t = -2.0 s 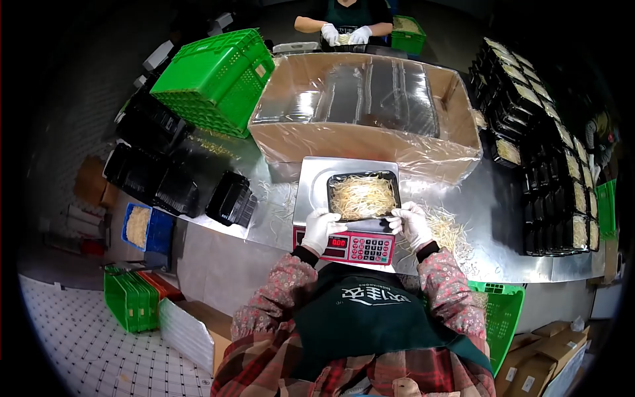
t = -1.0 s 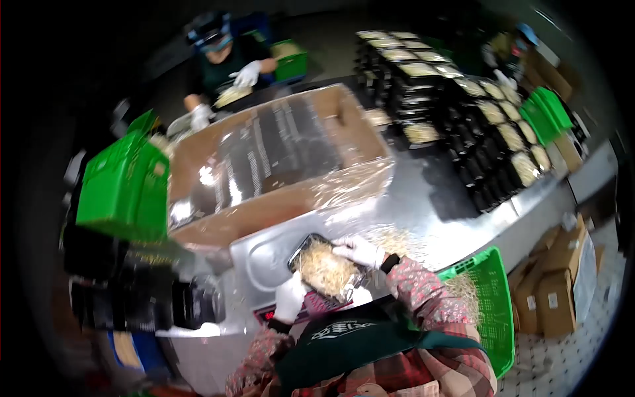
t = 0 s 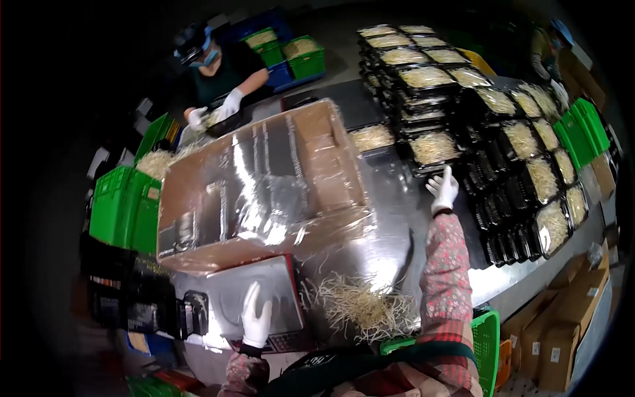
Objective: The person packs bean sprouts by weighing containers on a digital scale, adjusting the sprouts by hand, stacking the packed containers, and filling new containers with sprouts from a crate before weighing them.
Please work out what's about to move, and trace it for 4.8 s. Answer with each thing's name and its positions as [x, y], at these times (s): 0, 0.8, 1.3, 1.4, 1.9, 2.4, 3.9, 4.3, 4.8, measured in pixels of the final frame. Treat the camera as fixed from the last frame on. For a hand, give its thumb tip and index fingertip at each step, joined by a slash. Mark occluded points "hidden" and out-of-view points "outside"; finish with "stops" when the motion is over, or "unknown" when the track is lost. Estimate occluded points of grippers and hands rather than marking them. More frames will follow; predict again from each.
black plastic tray: [192, 314] [179, 315] [281, 281] [355, 300] [386, 297] stops
left hand: [268, 304]/[259, 287] [184, 326]/[181, 330] [274, 326]/[275, 320] [336, 338]/[343, 334] [414, 375]/[421, 366] [404, 371]/[396, 359] [432, 369]/[436, 366] [430, 358]/[436, 349] [440, 357]/[437, 353]
right hand: [448, 166]/[443, 173] [387, 337]/[394, 328] [368, 344]/[378, 338] [340, 364]/[346, 355] outside [456, 375]/[462, 385] [445, 383]/[449, 376] [444, 389]/[445, 385] [446, 375]/[448, 371]

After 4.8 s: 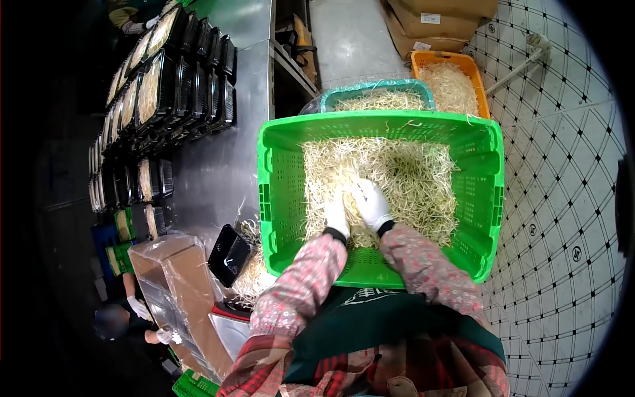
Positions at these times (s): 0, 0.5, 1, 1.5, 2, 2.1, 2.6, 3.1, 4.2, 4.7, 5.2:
black plastic tray: [229, 255] [229, 255] [229, 255] [229, 255] [229, 255] [229, 255] [229, 255] [229, 255] [216, 328] [228, 341] [225, 342]
bunch of bean sprouts: hidden hidden hidden hidden [369, 191] [366, 190] [355, 203] [359, 192] [212, 346] [224, 349] [222, 343]
left hand: [337, 189]/[340, 186] [346, 183]/[322, 159] [360, 233]/[351, 191] [344, 222]/[339, 210] [345, 216]/[329, 196] [341, 209]/[332, 206] [348, 212]/[352, 208] [214, 285]/[207, 289] [217, 348]/[205, 345] [227, 351]/[215, 350] [228, 350]/[216, 349]
right hand: [356, 188]/[358, 181] [376, 165]/[392, 138] [383, 230]/[377, 189] [412, 183]/[410, 172] [378, 185]/[395, 158] [371, 181]/[391, 158] [358, 222]/[365, 183] [373, 207]/[372, 173] [215, 349]/[203, 346] [234, 353]/[213, 349] [211, 333]/[210, 328]

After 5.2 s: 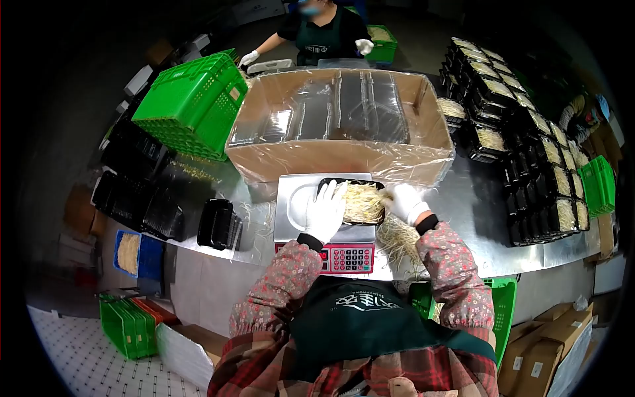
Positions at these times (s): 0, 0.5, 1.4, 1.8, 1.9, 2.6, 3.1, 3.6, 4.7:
clear plastic lid: hidden hidden hidden hidden hidden [375, 119] [372, 119] [375, 122] [349, 202]
left hand: [343, 204]/[344, 185] [292, 183]/[291, 167] [334, 204]/[336, 181] [354, 218]/[348, 184] [345, 216]/[338, 181] [358, 208]/[354, 195] [369, 212]/[361, 188] [369, 211]/[365, 178] [320, 185]/[317, 184]
right hand: [384, 198]/[385, 195] [427, 227]/[428, 220] [427, 204]/[431, 200] [381, 212]/[380, 200] [393, 206]/[394, 202] [344, 200]/[357, 189] [382, 137]/[392, 118] [394, 127]/[393, 121] [370, 183]/[372, 175]

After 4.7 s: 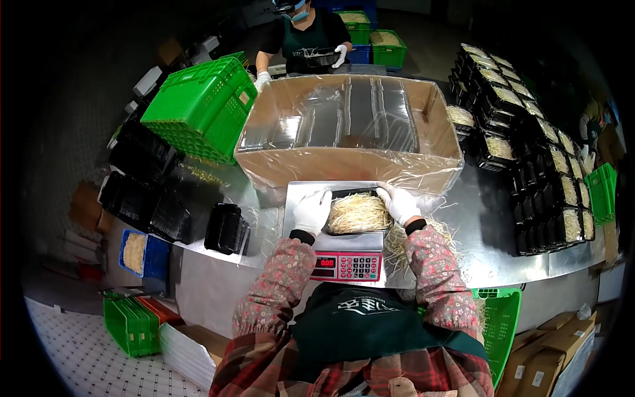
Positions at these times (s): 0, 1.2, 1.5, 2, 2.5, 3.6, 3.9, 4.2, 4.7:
black plastic tray: [357, 211] [376, 217] [429, 241] [508, 140] stops
black plastic tray: [224, 228] [224, 228] [224, 228] [224, 228] [224, 228] [212, 200] [402, 185] [445, 231] [446, 231]
clear plastic lid: [357, 210] [376, 216] [429, 240] [508, 139] stops
bunch of bean sprouts: [357, 212] [376, 217] [429, 241] [508, 140] stops
left hand: [329, 193]/[326, 192] [343, 229]/[337, 226] [393, 230]/[394, 218] [355, 219]/[355, 213] [351, 210]/[335, 192] [224, 207]/[220, 210] [378, 219]/[384, 211] [433, 252]/[446, 245] [430, 353]/[451, 354]
right hand: [379, 192]/[381, 184] [401, 239]/[409, 239] [447, 237]/[449, 233] [508, 146]/[511, 151] [503, 173]/[497, 172] [445, 228]/[443, 226] [470, 296]/[468, 293] outside [447, 375]/[456, 378]

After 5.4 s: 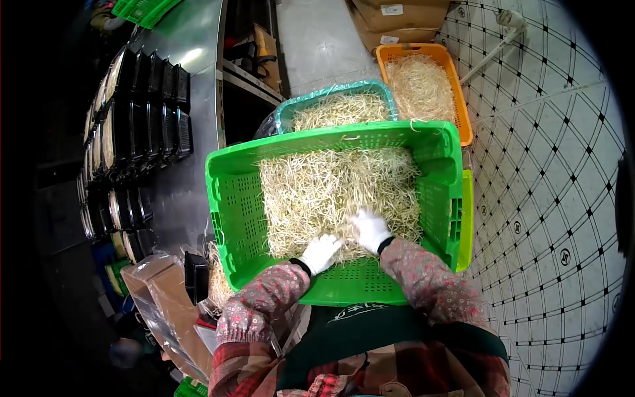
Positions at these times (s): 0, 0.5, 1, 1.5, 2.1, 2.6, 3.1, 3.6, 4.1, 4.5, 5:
left hand: [338, 258]/[346, 237] [341, 255]/[350, 240] [284, 218]/[278, 199] [294, 211]/[282, 197] [280, 208]/[273, 200] [266, 167]/[259, 165] [277, 238]/[272, 232] [302, 264]/[289, 227] [280, 249]/[277, 236] [295, 257]/[297, 227] [303, 212]/[295, 184]
right hand: [358, 231]/[350, 216] [360, 229]/[353, 204] [314, 208]/[313, 188] [296, 218]/[304, 199] [342, 198]/[345, 190] [337, 172]/[353, 168] [292, 200]/[296, 180] [320, 262]/[311, 223] [350, 220]/[349, 197] [328, 224]/[324, 180] [327, 218]/[323, 184]

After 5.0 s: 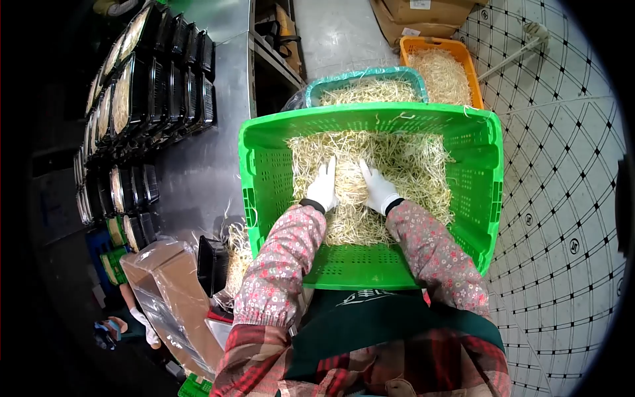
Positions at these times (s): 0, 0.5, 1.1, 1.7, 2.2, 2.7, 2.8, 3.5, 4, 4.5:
black plastic tray: [212, 265] [212, 265] [212, 265] [214, 256] [207, 284] [222, 347] [228, 348] [226, 354] [222, 366] [226, 352]
bunch of bean sprouts: hidden hidden [354, 191] [355, 190] [256, 261] [221, 358] [227, 355] [224, 352] [222, 364] [226, 354]
left hand: [340, 192]/[333, 162] [312, 223]/[308, 212] [278, 237]/[267, 221] [200, 284]/[207, 279] [196, 312]/[181, 312] [223, 365]/[214, 368] [228, 363]/[214, 366] [231, 354]/[217, 352] [231, 371]/[217, 378] [231, 356]/[219, 355]
right hand: [367, 199]/[363, 164] [405, 181]/[406, 171] [360, 186]/[380, 153] [361, 207]/[363, 172] [278, 270]/[252, 239] [226, 356]/[212, 358] [235, 358]/[222, 358] [219, 346]/[216, 340] [218, 360]/[212, 356] [216, 357]/[217, 351]

